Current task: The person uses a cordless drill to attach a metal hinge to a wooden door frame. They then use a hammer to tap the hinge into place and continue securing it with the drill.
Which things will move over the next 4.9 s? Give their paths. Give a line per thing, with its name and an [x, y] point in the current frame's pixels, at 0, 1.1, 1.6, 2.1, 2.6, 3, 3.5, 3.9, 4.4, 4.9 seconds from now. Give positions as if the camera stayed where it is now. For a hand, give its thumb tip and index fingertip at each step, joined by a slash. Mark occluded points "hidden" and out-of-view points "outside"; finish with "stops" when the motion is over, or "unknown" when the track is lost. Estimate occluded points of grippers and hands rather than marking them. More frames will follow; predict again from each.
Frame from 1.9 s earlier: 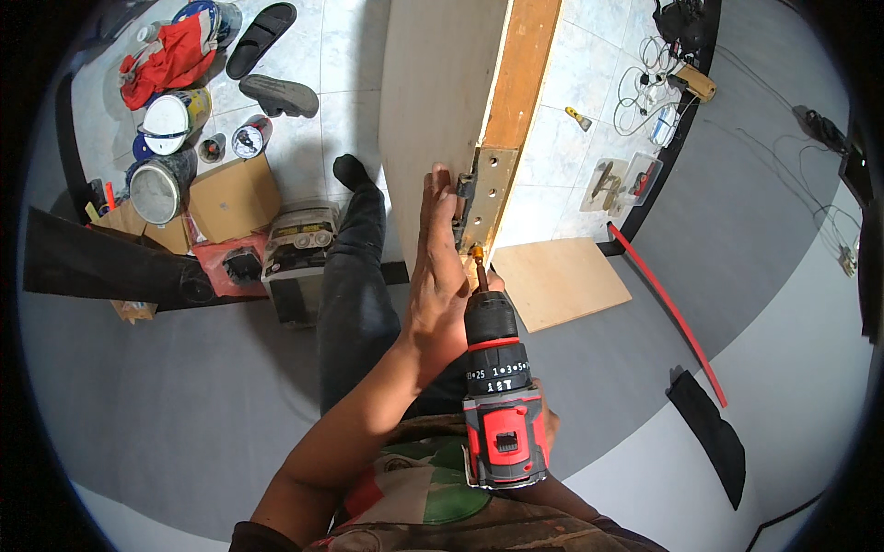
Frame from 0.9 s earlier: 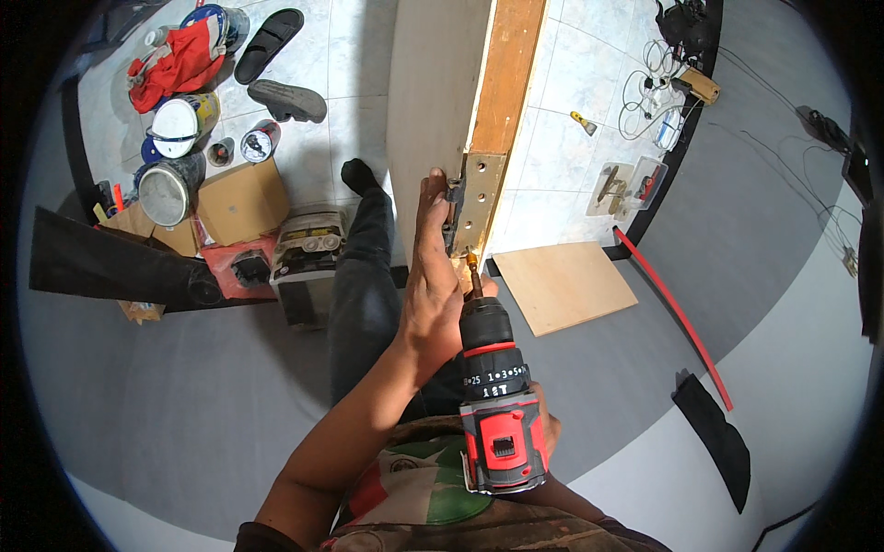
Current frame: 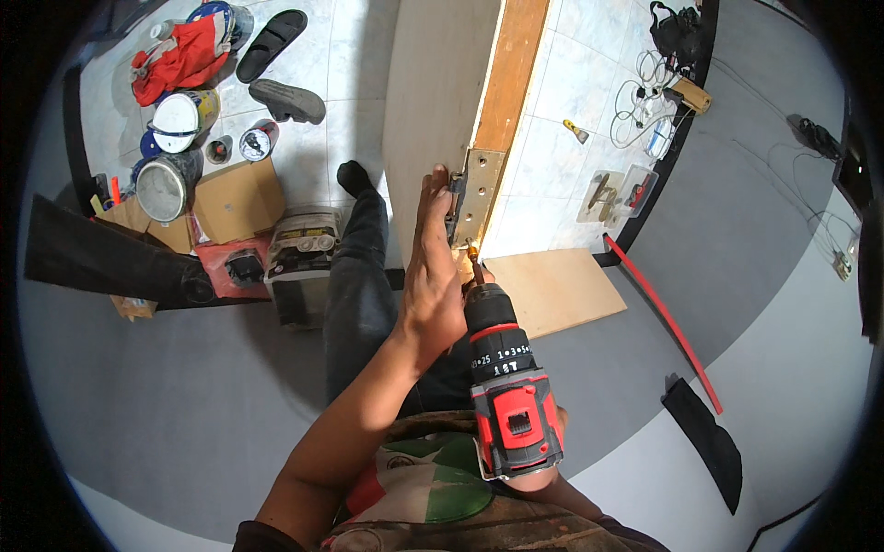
red and black cordless drill: [508, 382] [545, 338] [586, 299] [687, 227] [719, 222] [718, 229] [772, 211] [739, 40] hidden [637, 20]
left hand: [477, 272]/[445, 201] [476, 251]/[457, 187] [487, 238]/[425, 175] [466, 228]/[451, 220] [444, 202]/[425, 207] [445, 221]/[427, 223] [462, 276]/[443, 278] [483, 210]/[468, 223] [471, 205]/[458, 217] [482, 183]/[470, 193]
right hand: [466, 422]/[487, 393] [514, 377]/[517, 356] [546, 341]/[550, 308] [659, 282]/[657, 238] [699, 277]/[696, 241] [698, 280]/[696, 245] [724, 274]/[732, 220] [742, 145]/[714, 64] unknown

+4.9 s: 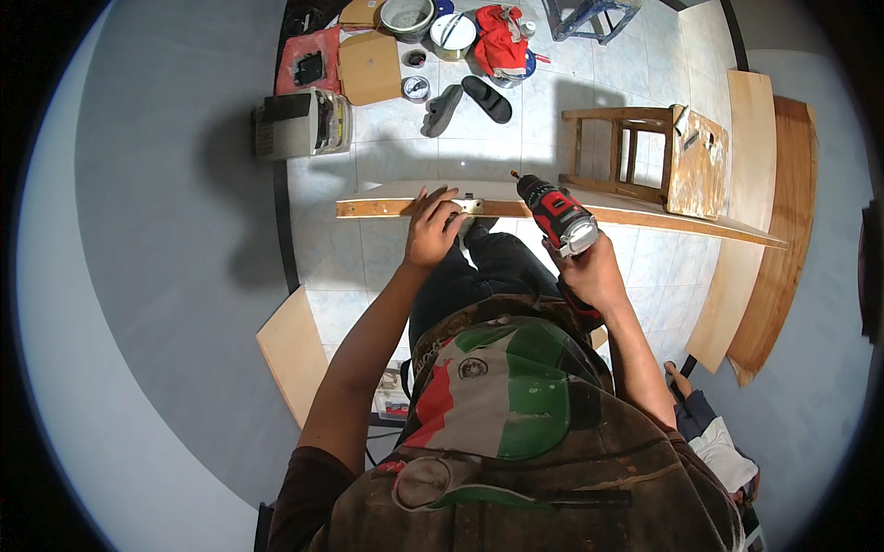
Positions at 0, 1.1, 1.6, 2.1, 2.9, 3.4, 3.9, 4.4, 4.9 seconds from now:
red and black cordless drill: [558, 217] [560, 246] [534, 246] [528, 240] [521, 238] [515, 248] [525, 243] [518, 249] [510, 242]
left hand: [462, 216]/[457, 210] [457, 212]/[458, 203] [461, 217]/[459, 204] [457, 212]/[457, 198] [465, 228]/[464, 212] [477, 214]/[465, 196] [474, 215]/[471, 204] stops
right hand: [549, 248]/[557, 223] [567, 283]/[565, 249] [548, 280]/[544, 242] [542, 275]/[538, 237] [521, 275]/[522, 246] [514, 282]/[517, 254] [531, 275]/[531, 242] [528, 282]/[528, 244] [519, 273]/[520, 239]

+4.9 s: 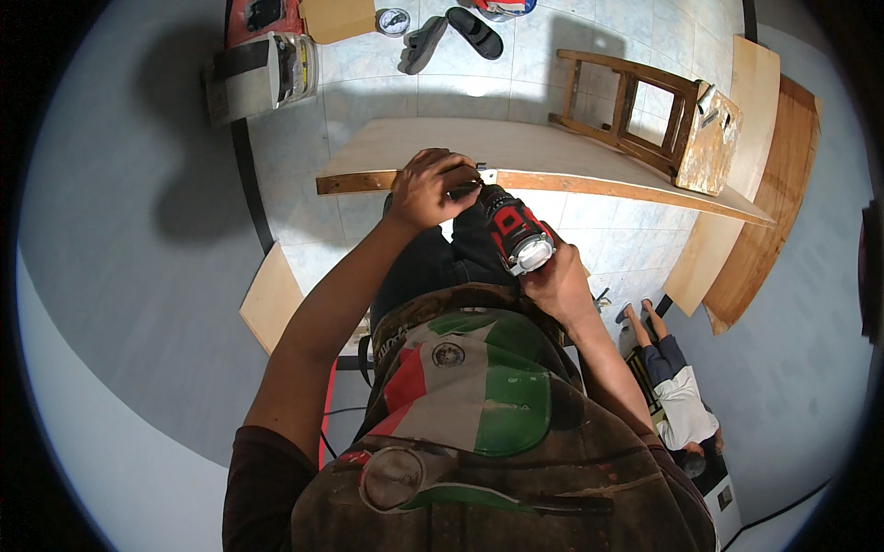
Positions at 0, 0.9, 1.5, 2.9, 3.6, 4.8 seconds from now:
left hand: [474, 189]/[473, 179] [476, 189]/[475, 179] [478, 191]/[472, 178] [478, 190]/[478, 161] stops
right hand: [526, 268]/[527, 229] [520, 265]/[542, 228] [514, 269]/[526, 238] [512, 254]/[519, 231] stops

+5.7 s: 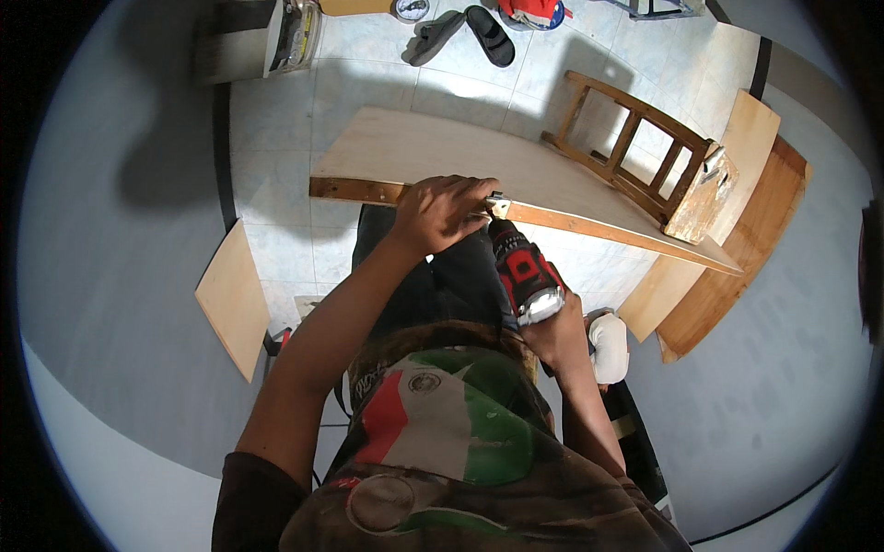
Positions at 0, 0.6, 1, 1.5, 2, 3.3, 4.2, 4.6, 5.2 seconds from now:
red and black cordless drill: [526, 273] [522, 319] [519, 311] [515, 320] [517, 313] [496, 323] [527, 320] [528, 346] [493, 348]
left hand: [484, 220]/[494, 186] [478, 236]/[491, 190] [474, 238]/[488, 195] [474, 232]/[486, 193] [479, 229]/[483, 193] [473, 233]/[482, 195] [477, 230]/[484, 192] [482, 203]/[478, 190] [465, 216]/[487, 185]
right hand: [514, 307]/[527, 271] [508, 348]/[523, 322] [510, 323]/[532, 313] [506, 333]/[522, 319] [509, 326]/[519, 310] [508, 340]/[517, 321] [521, 333]/[532, 295] [523, 357]/[531, 332] [485, 359]/[496, 336]

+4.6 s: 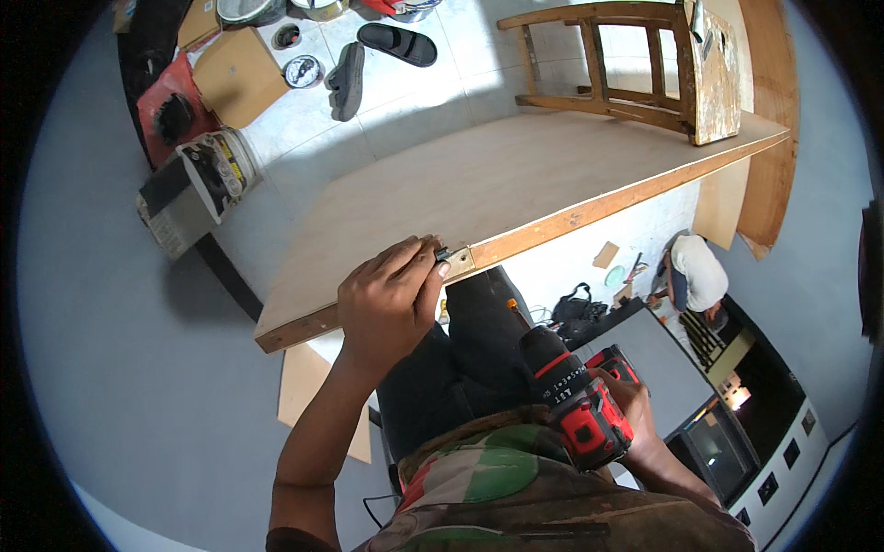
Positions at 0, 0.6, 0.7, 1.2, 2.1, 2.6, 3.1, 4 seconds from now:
red and black cordless drill: [577, 397] [552, 390] [553, 389] [543, 375] [536, 360] [553, 352] [537, 298] [543, 274]
left hand: [440, 266]/[431, 249] [435, 284]/[437, 237] [434, 281]/[434, 233] [417, 306]/[398, 250] [407, 271]/[416, 249] [415, 316]/[408, 241] [406, 295]/[389, 256] [410, 294]/[393, 259]
right hand: [573, 414]/[578, 376] [544, 408]/[553, 373] [544, 409]/[553, 372] [536, 398]/[544, 371] [525, 378]/[529, 359] [521, 370]/[522, 357] [504, 332]/[506, 317] [505, 305]/[513, 274]

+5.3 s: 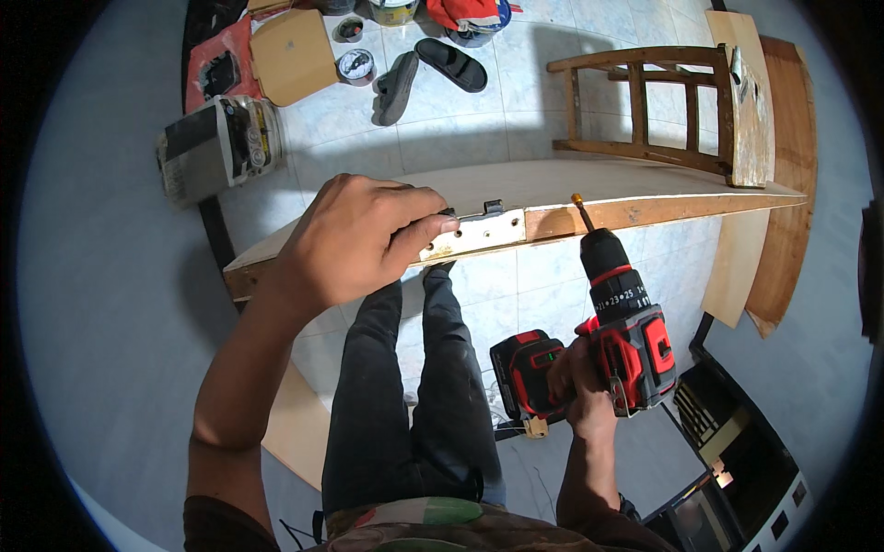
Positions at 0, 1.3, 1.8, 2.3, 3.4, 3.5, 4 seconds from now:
red and black cordless drill: [622, 331] [572, 386] [662, 369] [663, 291] [640, 367] [624, 368] [503, 423]
claw hammer with orange and black handle: [639, 340] [639, 340] [639, 340] [639, 340] [654, 359] [661, 354] [665, 362]
left hand: [436, 223]/[434, 214] [574, 371]/[547, 370] [655, 381]/[653, 370] [661, 302]/[658, 291] [647, 378]/[629, 373] [637, 371]/[616, 369] [489, 421]/[491, 409]
right hand: [569, 349]/[565, 344] [570, 413]/[596, 383] [651, 396]/[657, 382] [643, 327]/[634, 330] [648, 370]/[648, 373] [659, 366]/[655, 374] [697, 364]/[708, 339]

